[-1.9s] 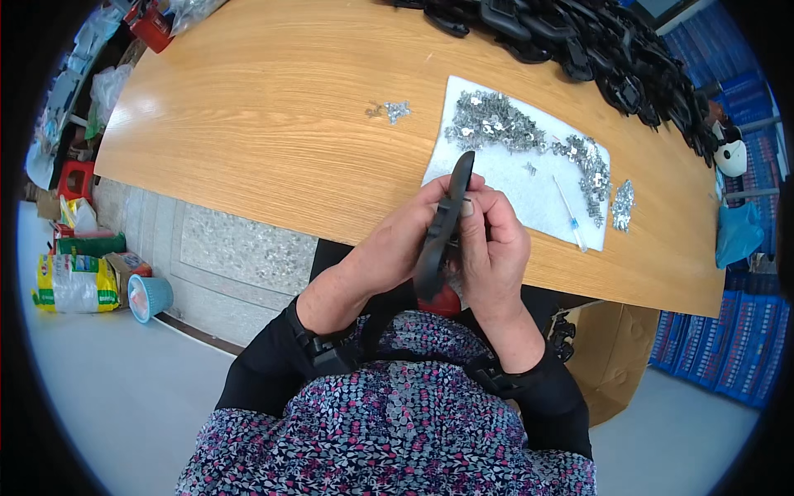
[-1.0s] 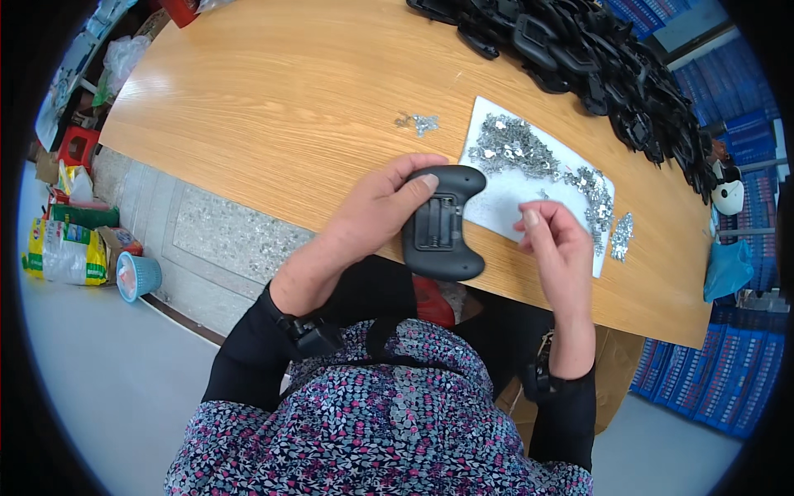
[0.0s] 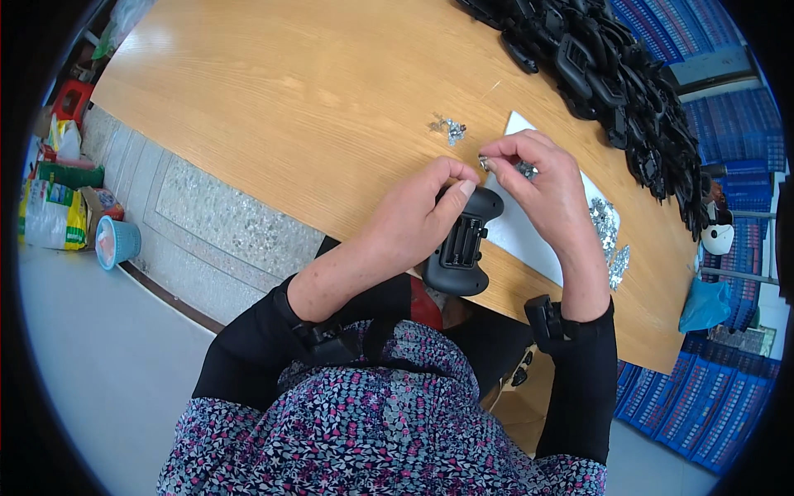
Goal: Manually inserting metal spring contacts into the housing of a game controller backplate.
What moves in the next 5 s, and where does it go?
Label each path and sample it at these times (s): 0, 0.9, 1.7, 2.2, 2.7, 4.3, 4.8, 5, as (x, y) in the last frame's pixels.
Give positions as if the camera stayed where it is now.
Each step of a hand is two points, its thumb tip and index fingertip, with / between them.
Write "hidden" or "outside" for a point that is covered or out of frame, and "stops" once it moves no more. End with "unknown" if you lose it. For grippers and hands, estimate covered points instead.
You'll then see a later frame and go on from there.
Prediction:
black game controller backplate: (462, 241) (459, 243) (472, 245) (480, 258) (491, 265) (582, 394) hidden hidden
small metal spring contact: (484, 162) (471, 216) hidden hidden hidden hidden hidden hidden
left hand: (467, 187)/(469, 181) (461, 183)/(465, 180) (464, 219)/(489, 180) (467, 237)/(487, 190) (473, 238)/(494, 188) (589, 219)/(571, 226) (553, 70)/(578, 60) (584, 58)/(610, 55)
right hand: (500, 169)/(493, 156) (485, 226)/(483, 215) (506, 221)/(508, 196) (510, 225)/(510, 208) (523, 228)/(520, 207) (605, 393)/(599, 387) (613, 369)/(615, 363) (622, 355)/(625, 348)

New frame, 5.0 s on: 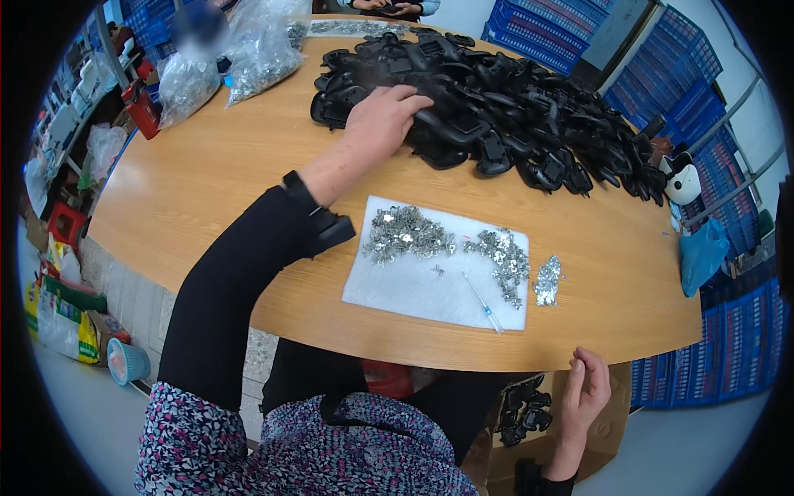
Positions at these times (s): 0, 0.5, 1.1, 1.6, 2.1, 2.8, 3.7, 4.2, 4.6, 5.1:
black game controller backplate: (395, 114) (450, 340) (416, 299) (389, 306) (362, 302) (365, 307) (378, 312) stops
small clump of metal spring contacts: hidden hidden hidden hidden (551, 291) (438, 294) stops
small metal spring contact: hidden hidden hidden hidden hidden (480, 292) (465, 280) (403, 298) (401, 299) hidden
left hand: (407, 117)/(427, 99) (423, 344)/(451, 358) (408, 289)/(412, 261) (390, 300)/(380, 253) (360, 293)/(353, 251) (361, 297)/(353, 260) (363, 305)/(352, 253) (370, 303)/(361, 256) stops
right hand: (577, 362)/(579, 354) (492, 310)/(472, 290) (512, 318)/(511, 313) (545, 294)/(549, 283) (563, 288)/(563, 284) (468, 295)/(463, 289) (468, 286)/(468, 280) (412, 305)/(413, 298) (411, 307)/(410, 300) (398, 330)/(395, 304)

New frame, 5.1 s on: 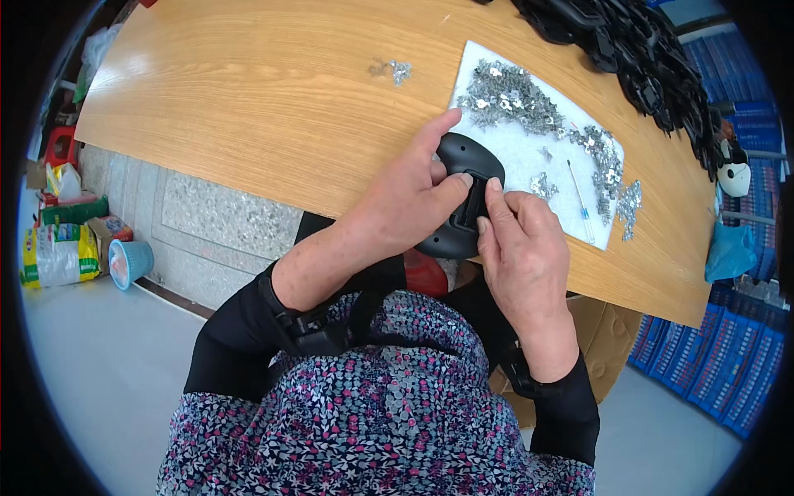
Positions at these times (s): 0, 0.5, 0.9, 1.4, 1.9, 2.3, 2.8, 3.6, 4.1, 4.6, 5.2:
black game controller backplate: (465, 197) (476, 216) (477, 246) (449, 236) (480, 239) (479, 193) (435, 183) (427, 184) (477, 202) (465, 195) (456, 196)
small metal spring contact: hidden hidden hidden hidden hidden hidden hidden (608, 216) (505, 184) (488, 188) (482, 181)
left hand: (464, 182)/(452, 119) (475, 199)/(471, 131) (475, 217)/(493, 164) (467, 177)/(496, 185) (467, 206)/(502, 168) (464, 165)/(474, 148) (419, 163)/(408, 108) (412, 161)/(425, 136) (489, 194)/(488, 197) (469, 184)/(467, 191) (449, 167)/(466, 137)
right hand: (488, 223)/(495, 188) (514, 220)/(506, 194) (508, 236)/(499, 211) (477, 198)/(476, 179) (520, 223)/(512, 207) (498, 232)/(488, 219) (566, 170)/(564, 160) (610, 221)/(612, 217) (509, 200)/(518, 194) (503, 200)/(495, 197) (494, 194)/(496, 182)

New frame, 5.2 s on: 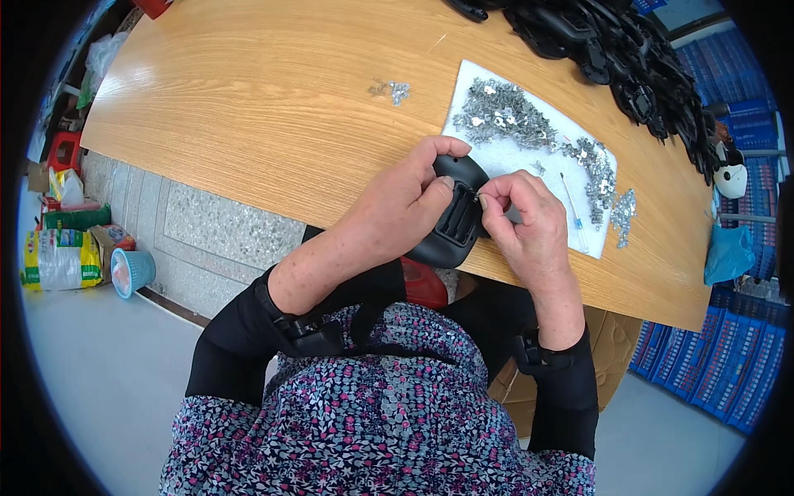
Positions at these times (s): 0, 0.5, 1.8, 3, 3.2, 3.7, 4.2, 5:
black game controller backplate: (453, 211) (454, 211) (470, 233) (463, 221) stops
left hand: (446, 183)/(462, 154) (449, 183)/(461, 153) (462, 208)/(475, 164) (457, 205)/(458, 151) (463, 205)/(461, 152) (459, 201)/(455, 153) stops
right hand: (489, 208)/(491, 197) (492, 205)/(495, 196) (507, 214)/(494, 195) (489, 210)/(493, 204) (493, 213)/(494, 208) (500, 214)/(498, 201) (493, 213)/(494, 203) (491, 232)/(486, 202)

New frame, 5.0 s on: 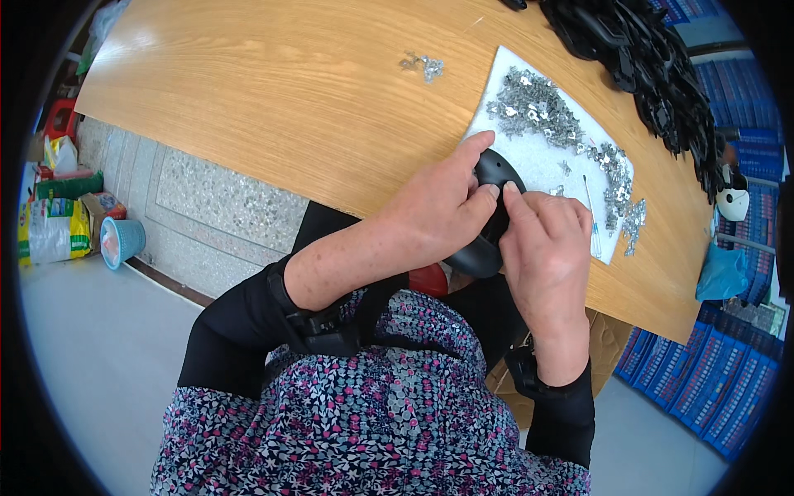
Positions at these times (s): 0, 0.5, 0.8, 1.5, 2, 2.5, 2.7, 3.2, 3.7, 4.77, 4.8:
small metal spring contact: hidden (505, 207) (508, 209) (502, 213) (512, 190) (516, 202) (518, 201) (515, 198) hidden hidden hidden
left hand: (487, 192)/(481, 143) (489, 193)/(484, 140) (486, 192)/(484, 141) (489, 191)/(501, 188) (498, 185)/(498, 193) (504, 196)/(499, 198) (502, 194)/(500, 198) (488, 185)/(501, 178) (489, 192)/(500, 178) (491, 205)/(503, 169) (490, 205)/(502, 168)
right hand: (515, 228)/(515, 196) (523, 210)/(524, 196) (527, 219)/(531, 204) (518, 224)/(523, 222) (520, 211)/(525, 203) (529, 206)/(523, 203) (530, 206)/(525, 204) (524, 208)/(530, 203) (520, 210)/(526, 204) (519, 225)/(518, 197) (517, 228)/(514, 197)

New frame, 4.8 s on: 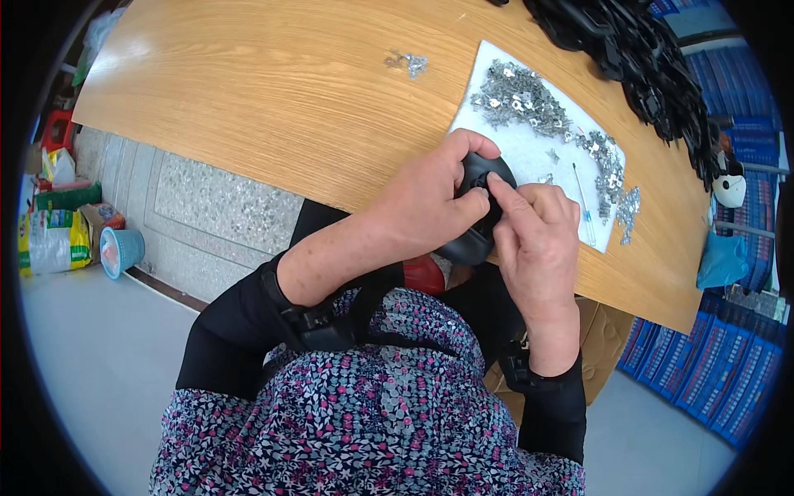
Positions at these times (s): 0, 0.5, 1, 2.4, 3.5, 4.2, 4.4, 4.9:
black game controller backplate: (478, 208) (493, 216) (490, 244) (449, 185) (433, 200) stops
left hand: (479, 196)/(490, 159) (483, 202)/(494, 140) (472, 221)/(508, 170) (482, 167)/(496, 133) (442, 155)/(448, 157) stops
right hand: (507, 218)/(503, 188) (530, 204)/(522, 179) (518, 222)/(513, 196) (480, 254)/(502, 224) (553, 172)/(550, 159) (510, 141)/(504, 133) (520, 153)/(515, 140) (505, 130)/(496, 119)

